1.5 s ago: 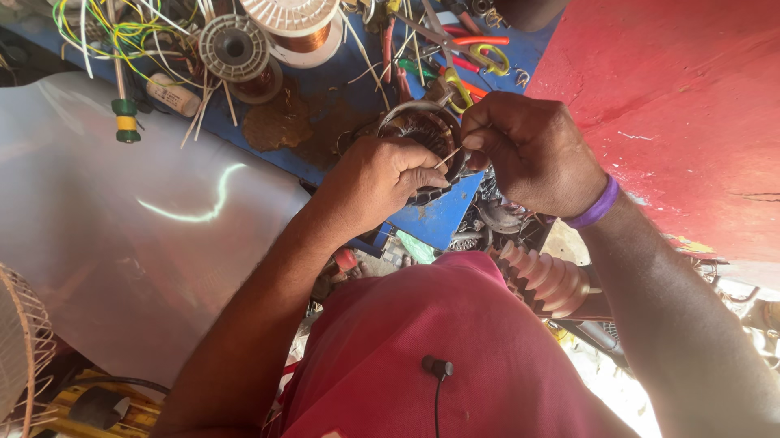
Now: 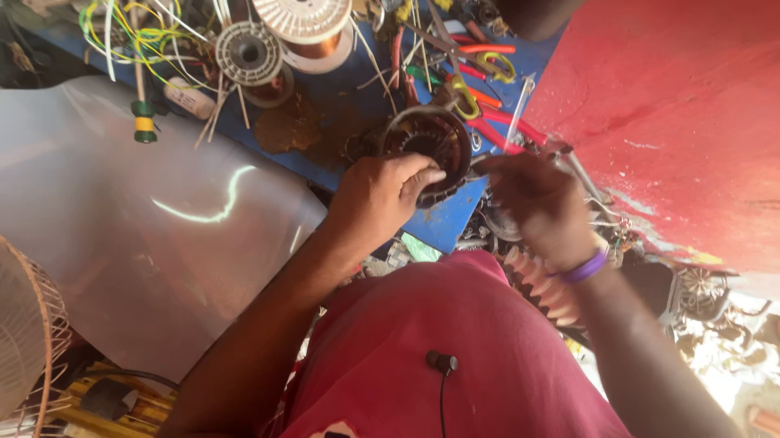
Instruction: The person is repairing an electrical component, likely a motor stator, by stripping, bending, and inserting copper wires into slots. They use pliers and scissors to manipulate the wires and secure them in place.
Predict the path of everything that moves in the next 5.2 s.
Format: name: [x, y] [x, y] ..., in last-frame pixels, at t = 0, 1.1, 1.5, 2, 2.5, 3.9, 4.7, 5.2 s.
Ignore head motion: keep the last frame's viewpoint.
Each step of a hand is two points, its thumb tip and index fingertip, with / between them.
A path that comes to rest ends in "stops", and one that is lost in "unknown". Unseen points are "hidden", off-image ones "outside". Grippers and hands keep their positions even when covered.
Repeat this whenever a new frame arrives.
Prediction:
yellow-handled scissors: [461, 66] [461, 66] [461, 66] [461, 66] [461, 66] [507, 116] [480, 81] [472, 77]
short white insulation sleeve: hidden [470, 118] [478, 113] [489, 105] [479, 61] [487, 52] [483, 58] hidden
left hand: [436, 174]/[434, 168] [439, 142]/[440, 113] [441, 179]/[443, 179] [488, 115]/[507, 78] [474, 74]/[474, 75] [481, 58]/[475, 74] [478, 60]/[479, 81] [537, 202]/[536, 221]
right hand: [497, 180]/[493, 163] [436, 181]/[437, 175] [597, 89]/[576, 103] [511, 122]/[496, 126] [485, 104]/[491, 40] [501, 141]/[488, 97] [490, 118]/[498, 85] [560, 238]/[553, 207]

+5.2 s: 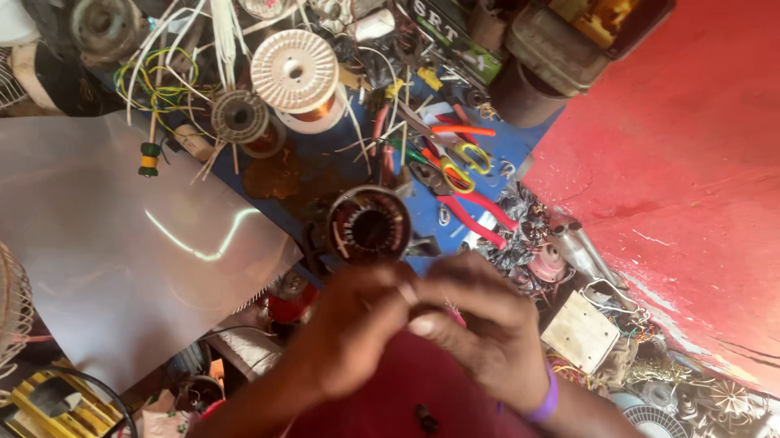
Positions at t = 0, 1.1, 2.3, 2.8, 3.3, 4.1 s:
short white insulation sleeve: hidden [442, 209] [437, 200] [425, 206] [408, 237] [401, 253]
left hand: [403, 290]/[413, 307] [366, 236]/[378, 221] [365, 237]/[374, 227] [364, 247]/[372, 233] [356, 260]/[362, 245] [356, 263]/[363, 236]
right hand: [422, 332]/[420, 298] [411, 212]/[453, 180] [397, 219]/[467, 161] [384, 230]/[425, 181] [372, 250]/[376, 241] [366, 258]/[368, 249]

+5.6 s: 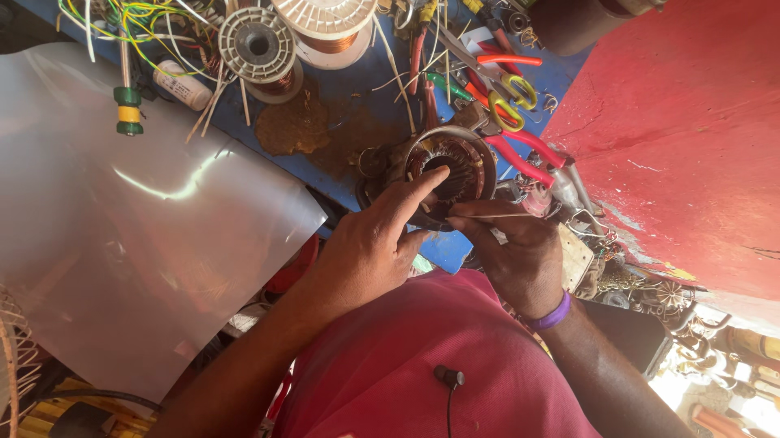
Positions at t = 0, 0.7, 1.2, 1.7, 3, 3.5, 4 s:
left hand: [425, 239]/[441, 166] [434, 240]/[445, 169] [483, 244]/[488, 195] [503, 230]/[507, 208] [518, 216]/[521, 200] [506, 216]/[507, 199] [500, 215]/[502, 199]
right hand: [459, 226]/[457, 212] [444, 228]/[451, 217] [462, 232]/[457, 214] [526, 226]/[525, 202] [542, 235]/[542, 213] [539, 235]/[543, 205] [547, 214]/[536, 189]

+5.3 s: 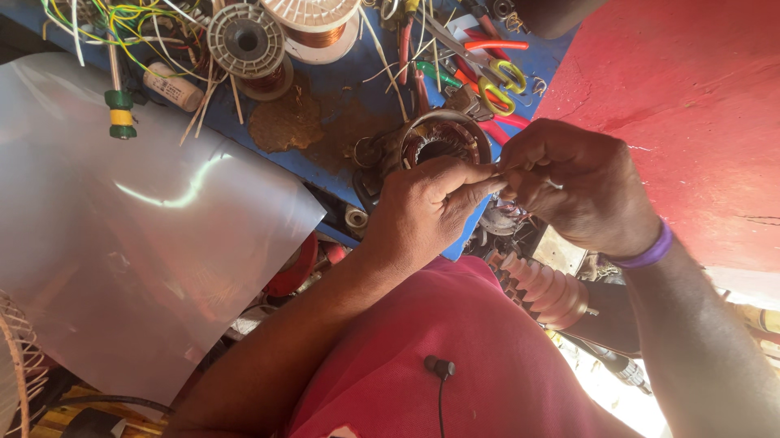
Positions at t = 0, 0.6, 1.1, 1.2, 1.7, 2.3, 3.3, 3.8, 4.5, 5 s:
left hand: [496, 185]/[493, 172] [493, 182]/[491, 169] [493, 184]/[491, 171] [492, 185]/[493, 171] [496, 182]/[492, 169] [495, 182]/[492, 167] [485, 189]/[487, 175] [492, 193]/[489, 182] [440, 199]/[456, 193] [455, 197]/[458, 188]
right hand: [510, 184]/[508, 171] [507, 179]/[504, 169] [515, 173]/[506, 168] [533, 162]/[519, 165] [512, 174]/[508, 163] [512, 177]/[506, 166] [510, 181]/[502, 170] [503, 180]/[501, 171] [479, 185]/[475, 176] [487, 173]/[482, 175]

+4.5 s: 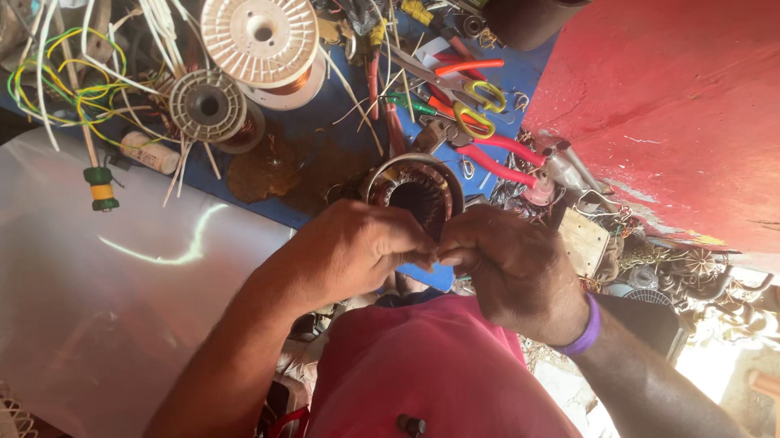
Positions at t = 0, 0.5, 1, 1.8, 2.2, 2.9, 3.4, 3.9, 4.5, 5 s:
motor stator with copper windings: [413, 196] [413, 196] [413, 196] [397, 219] [387, 210] stops
short white insulation sleeve: hidden hidden [517, 256] [548, 257] [474, 265] [399, 264] [396, 267] [397, 284] [402, 279] hidden
left hand: [416, 260]/[432, 251] [430, 258]/[433, 246] [442, 256]/[443, 235] [418, 247]/[419, 238] [398, 251]/[402, 237] [386, 245]/[391, 231] [374, 249]/[377, 231] [377, 265]/[389, 251] [386, 267]/[396, 244] [425, 269]/[425, 256]
right hand: [451, 248]/[445, 243] [463, 227]/[457, 229] [488, 200]/[479, 204] [464, 272]/[445, 254] [429, 269]/[424, 243] [407, 250]/[403, 234] [399, 265]/[400, 239] [404, 267]/[400, 257] [409, 260]/[404, 250] [451, 266]/[448, 262]

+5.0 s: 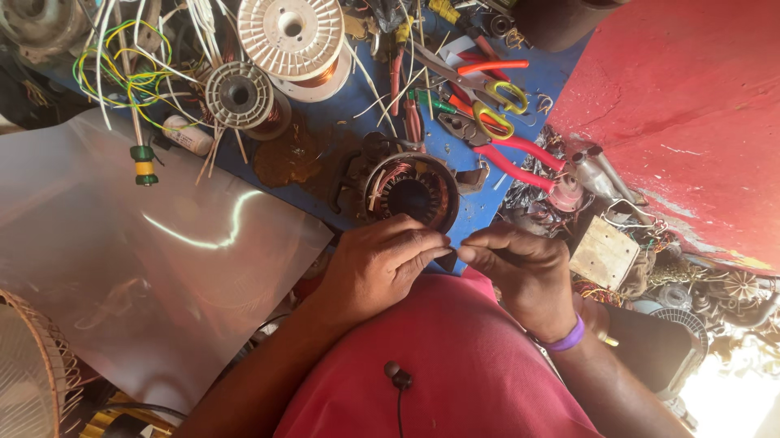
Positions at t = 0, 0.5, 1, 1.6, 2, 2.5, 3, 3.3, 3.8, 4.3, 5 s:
yellow-handled scissors: [478, 94] [464, 84] [458, 82] [525, 100] [561, 117] [493, 118] [453, 135] [480, 62] [470, 71] [454, 83] [448, 75]
long white insulation sleeve: hidden hidden hidden hidden [281, 25] [558, 37] [490, 55] outside outside outside [478, 1]
left hand: [442, 250]/[443, 237] [451, 233]/[448, 225] [436, 213]/[429, 180] [361, 100]/[350, 100] [290, 50]/[280, 35] [464, 69]/[459, 55] [443, 100]/[406, 30] outside [438, 8]/outside [422, 19]/outside [418, 19]/[415, 1]
right hand: [469, 251]/[466, 247] [480, 107]/[492, 63] [485, 116]/[488, 68] [560, 138]/[525, 97] [586, 170]/[555, 126] [511, 135]/[490, 144] [469, 161]/[452, 156] [513, 90]/[483, 100] [504, 98]/[478, 113] [481, 102]/[457, 110] [479, 92]/[458, 109]

